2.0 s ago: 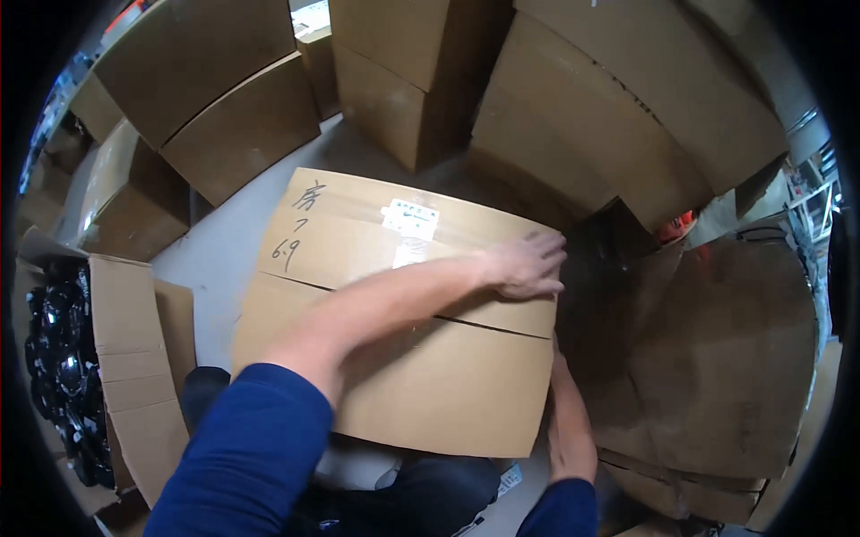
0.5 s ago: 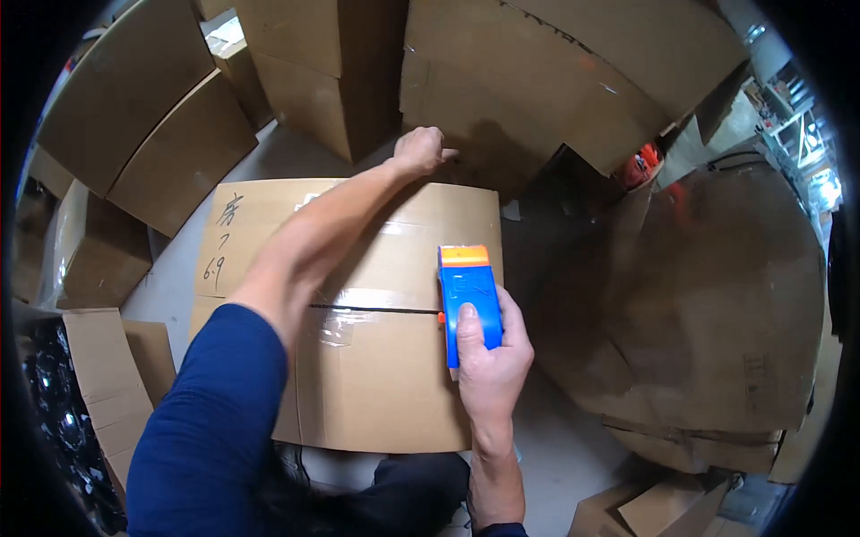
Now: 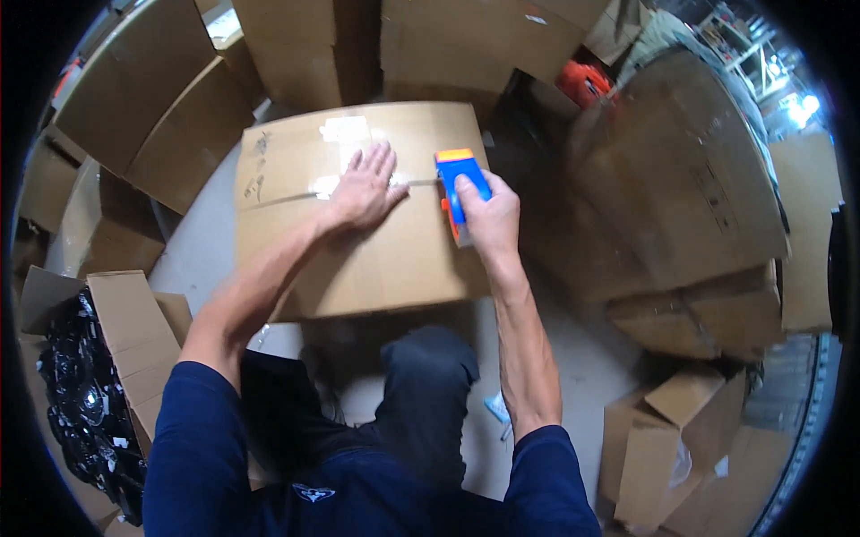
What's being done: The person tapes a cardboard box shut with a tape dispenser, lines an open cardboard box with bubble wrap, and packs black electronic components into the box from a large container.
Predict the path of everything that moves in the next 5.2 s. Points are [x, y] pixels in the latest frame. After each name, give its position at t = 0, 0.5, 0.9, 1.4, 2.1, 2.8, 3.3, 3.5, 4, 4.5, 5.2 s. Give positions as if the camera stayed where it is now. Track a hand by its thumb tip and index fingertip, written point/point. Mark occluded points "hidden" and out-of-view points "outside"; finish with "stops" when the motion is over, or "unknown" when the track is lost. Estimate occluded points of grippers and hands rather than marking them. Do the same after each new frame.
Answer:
taped cardboard box with handwriting and label: [365, 215] [377, 208] [374, 202] [367, 210] [370, 240] [260, 143] [231, 141] stops
blue and orange tape dispenser: [461, 192] [471, 360] [502, 361] hidden hidden hidden hidden [496, 390] stops
left hand: [405, 188]/[388, 151] [396, 236]/[376, 188] [350, 257]/[337, 201] [277, 136]/[259, 125] [238, 190]/[226, 190] [162, 195]/[158, 194] [154, 213]/[165, 213] [232, 237]/[238, 245] [316, 310]/[305, 313] [286, 473]/[278, 470] outside
right hand: [463, 178]/[471, 172] [487, 319]/[475, 326] [494, 364]/[500, 365] [514, 255]/[508, 246] [500, 293]/[470, 272] [308, 162]/[299, 168] [319, 256]/[334, 243] [423, 261]/[425, 250] [515, 416]/[510, 402] [392, 362]/[407, 348] outside

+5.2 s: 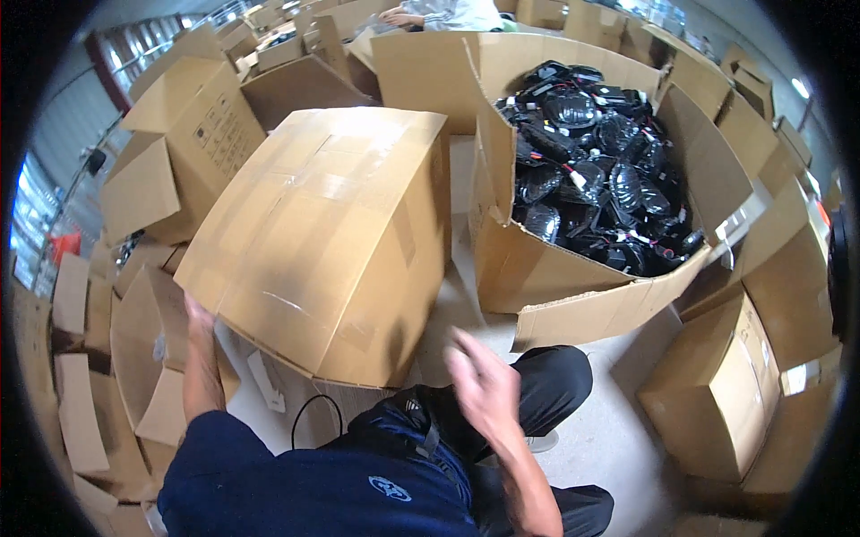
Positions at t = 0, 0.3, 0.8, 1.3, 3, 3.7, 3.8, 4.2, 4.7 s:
large empty cardboard box: [322, 242] [329, 226] [605, 97] hidden outside outside outside outside outside
left hand: [186, 275]/[205, 266] [174, 269]/[193, 255] outside unknown
right hand: [456, 364]/[466, 341] [402, 321]/[431, 289] [688, 327]/[657, 251] [649, 521]/[677, 496] outside outside outside outside outside

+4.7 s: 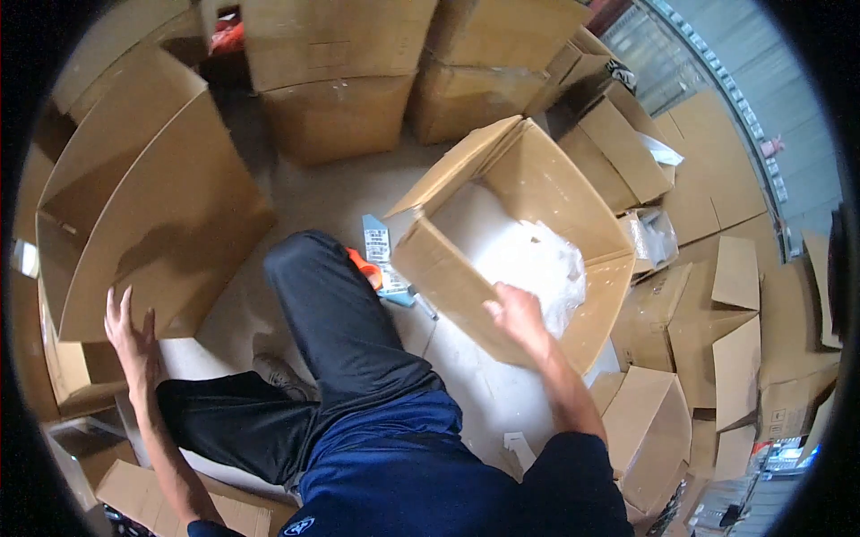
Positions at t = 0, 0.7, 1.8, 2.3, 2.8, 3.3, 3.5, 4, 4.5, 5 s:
worn open cardboard box of bubble wrap: [508, 248] [521, 266] stops
bunch of bubble wrap sheets: [524, 266] [546, 190] [351, 150] [505, 196] [399, 207] [331, 223] [404, 206] [339, 225] [400, 247] [486, 279]
left hand: [139, 312]/[124, 289] [287, 280]/[288, 262] [326, 204]/[354, 158] [480, 204]/[496, 135] [394, 190]/[399, 136] [258, 156]/[257, 131] [377, 171]/[376, 123] [321, 118]/[313, 91] unknown
right hand: [490, 306]/[498, 299] [517, 286]/[516, 274] [572, 264]/[571, 264] [526, 180]/[517, 158] [534, 212]/[525, 203] [524, 327]/[524, 305] [571, 223]/[567, 219] [527, 234]/[531, 223] [555, 268]/[550, 268] [506, 188]/[485, 170]

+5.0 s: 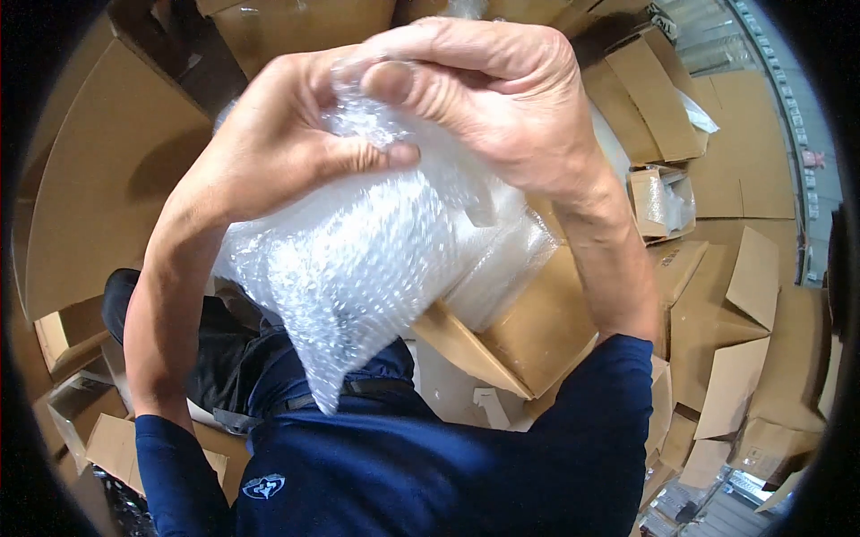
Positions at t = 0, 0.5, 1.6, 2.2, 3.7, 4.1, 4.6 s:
bunch of bubble wrap sheets: [356, 242] [202, 200] [177, 218] [187, 171] [293, 187] [215, 182] [228, 151]
left hand: [382, 153]/[393, 61] [78, 175]/[66, 156] unknown
right hand: [414, 78]/[386, 54] [496, 315]/[502, 308] [443, 228]/[463, 219] [601, 137]/[601, 145] [293, 76]/[264, 69] [449, 233]/[476, 214] [550, 116]/[545, 108]

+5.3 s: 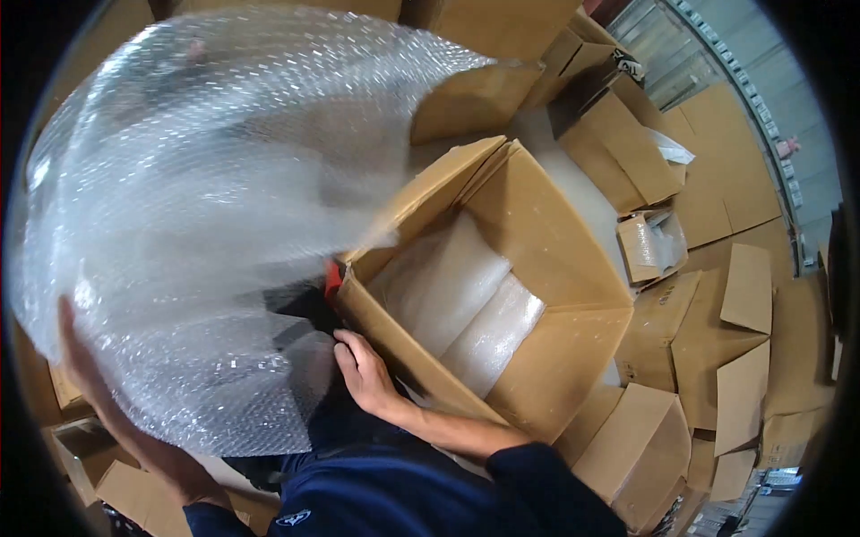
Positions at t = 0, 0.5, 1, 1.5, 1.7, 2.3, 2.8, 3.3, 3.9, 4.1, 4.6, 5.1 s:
large empty cardboard box: [91, 264] [91, 264] [91, 264] [91, 264] [91, 264] [91, 264] [108, 256] [91, 289] [108, 325] [129, 308] [133, 291] [146, 300]
bunch of bubble wrap sheets: [215, 228] [122, 282] [262, 187] [240, 191] [296, 138] [340, 140] [331, 160] [315, 196] hidden hidden hidden hidden
left hand: [70, 303]/[77, 282] [55, 339]/[35, 330] [256, 267]/[233, 240] [258, 269]/[238, 234] [282, 224]/[293, 196] [228, 235]/[222, 205] [105, 412]/[97, 406] [120, 411]/[115, 403] [178, 410]/[160, 406] [217, 381]/[177, 373] [140, 365]/[110, 369] [168, 359]/[144, 365]
right hand: [335, 343]/[335, 332] [417, 222]/[412, 224] [327, 231]/[287, 197] [250, 255]/[252, 209] [294, 180]/[313, 151] [281, 170]/[293, 179] [229, 194]/[243, 197] [272, 228]/[277, 227] [238, 280]/[209, 263] [251, 296]/[207, 265] [249, 279]/[244, 270] [256, 267]/[248, 269]

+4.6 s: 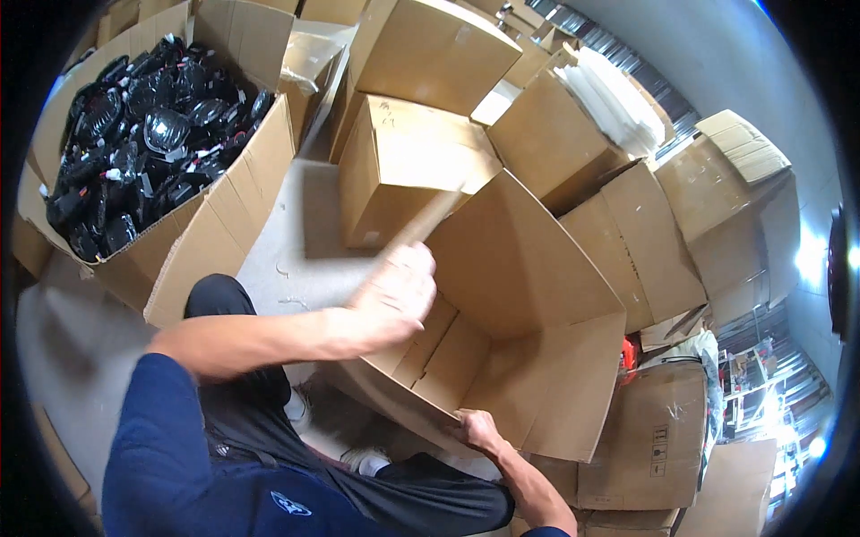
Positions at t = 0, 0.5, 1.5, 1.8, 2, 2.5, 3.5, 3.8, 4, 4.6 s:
large empty cardboard box: [477, 322] [461, 328] [440, 323] [426, 312] [441, 335] [422, 336] [478, 371] stops
blue-backed label sheet: [418, 509] [418, 509] [418, 509] [418, 509] [418, 509] [426, 506] outside outside [510, 531] [490, 526]
left hand: [413, 320]/[423, 274] [404, 346]/[402, 304] [332, 252]/[338, 248] [315, 233]/[316, 231] [351, 268]/[347, 264] [362, 236]/[355, 229] [486, 536]/[506, 516] [489, 534]/[507, 522] [479, 525]/[489, 521] [472, 523]/[488, 519]
right hand: [449, 427]/[456, 422] [461, 440]/[460, 432] [560, 413]/[579, 420] [483, 397]/[486, 394] [479, 420]/[465, 413] [425, 497]/[425, 499] [547, 521]/[543, 508] [556, 523]/[552, 501] [570, 483]/[572, 474] [511, 523]/[509, 517]

